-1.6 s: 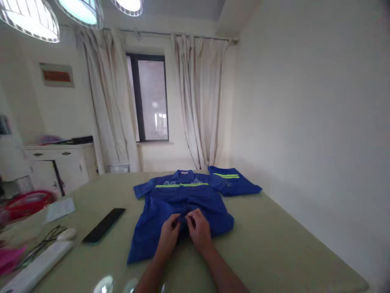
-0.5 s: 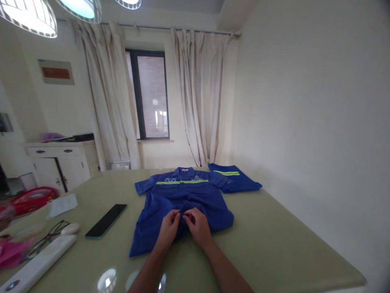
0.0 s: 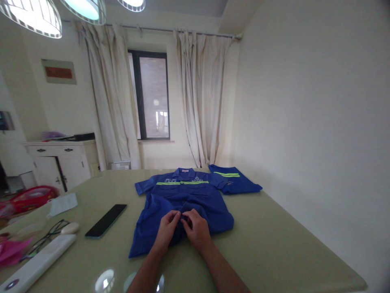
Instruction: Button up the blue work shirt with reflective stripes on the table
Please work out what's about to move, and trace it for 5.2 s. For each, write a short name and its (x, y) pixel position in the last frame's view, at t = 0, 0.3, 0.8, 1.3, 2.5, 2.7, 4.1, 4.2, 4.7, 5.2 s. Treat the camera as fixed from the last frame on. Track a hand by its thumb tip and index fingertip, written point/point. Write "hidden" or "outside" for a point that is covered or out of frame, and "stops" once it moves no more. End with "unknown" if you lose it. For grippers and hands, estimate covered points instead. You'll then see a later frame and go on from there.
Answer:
right hand: (184, 220)/(181, 216) (185, 225)/(181, 221) (185, 226)/(182, 224) (184, 222)/(185, 221) (185, 216)/(183, 218) (184, 218)/(180, 219) (185, 216)/(186, 221) stops

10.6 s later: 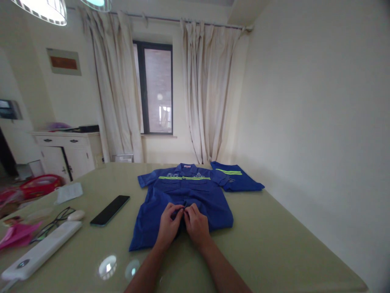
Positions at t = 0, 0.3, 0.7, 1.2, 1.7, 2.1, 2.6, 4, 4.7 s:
right hand: (186, 211)/(185, 214) (186, 211)/(186, 213) (189, 210)/(187, 213) (189, 210)/(186, 212) (185, 214)/(183, 216) (188, 218)/(185, 216) (192, 224)/(187, 221) (189, 213)/(187, 219) (189, 211)/(188, 215)

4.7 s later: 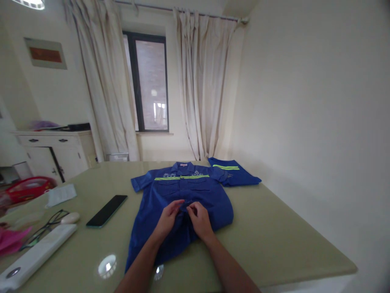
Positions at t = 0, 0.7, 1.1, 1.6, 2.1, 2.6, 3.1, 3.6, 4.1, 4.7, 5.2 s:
left hand: (181, 206)/(184, 200) (182, 211)/(186, 207) (181, 210)/(184, 210) (182, 211)/(183, 213) (183, 213)/(183, 210) (183, 213)/(178, 212) (183, 213)/(179, 213) (182, 212)/(180, 212) (182, 211)/(183, 204) (183, 211)/(183, 210) (183, 211)/(186, 210)
right hand: (189, 207)/(188, 211) (188, 208)/(186, 213) (183, 215)/(184, 212) (186, 216)/(185, 216) (187, 216)/(185, 215) (186, 216)/(183, 215) (186, 216)/(182, 214) (187, 215)/(181, 215) (187, 212)/(185, 210) (186, 212)/(185, 212) (188, 213)/(187, 214)

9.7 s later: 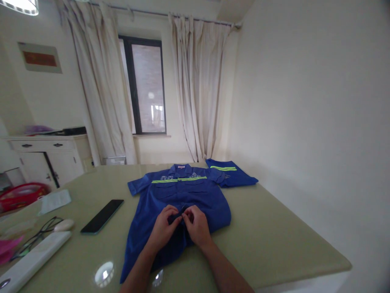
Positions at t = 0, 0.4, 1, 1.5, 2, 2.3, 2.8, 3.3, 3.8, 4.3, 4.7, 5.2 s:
left hand: (181, 216)/(180, 217) (179, 210)/(181, 215) (181, 215)/(183, 214) (180, 216)/(185, 213) (180, 216)/(184, 208) (183, 216)/(180, 215) (184, 215)/(182, 217) (184, 213)/(182, 214) (181, 217)/(184, 217) (182, 214)/(183, 216) (178, 208)/(176, 210) (181, 231)/(182, 227)
right hand: (185, 214)/(185, 216) (185, 212)/(185, 215) (186, 214)/(182, 216) (181, 217)/(183, 221) (181, 216)/(182, 219) (183, 213)/(183, 217) (186, 210)/(186, 215) (187, 208)/(187, 214) (182, 212)/(185, 215) (184, 209)/(184, 220) (195, 202)/(194, 211) (208, 229)/(210, 231)

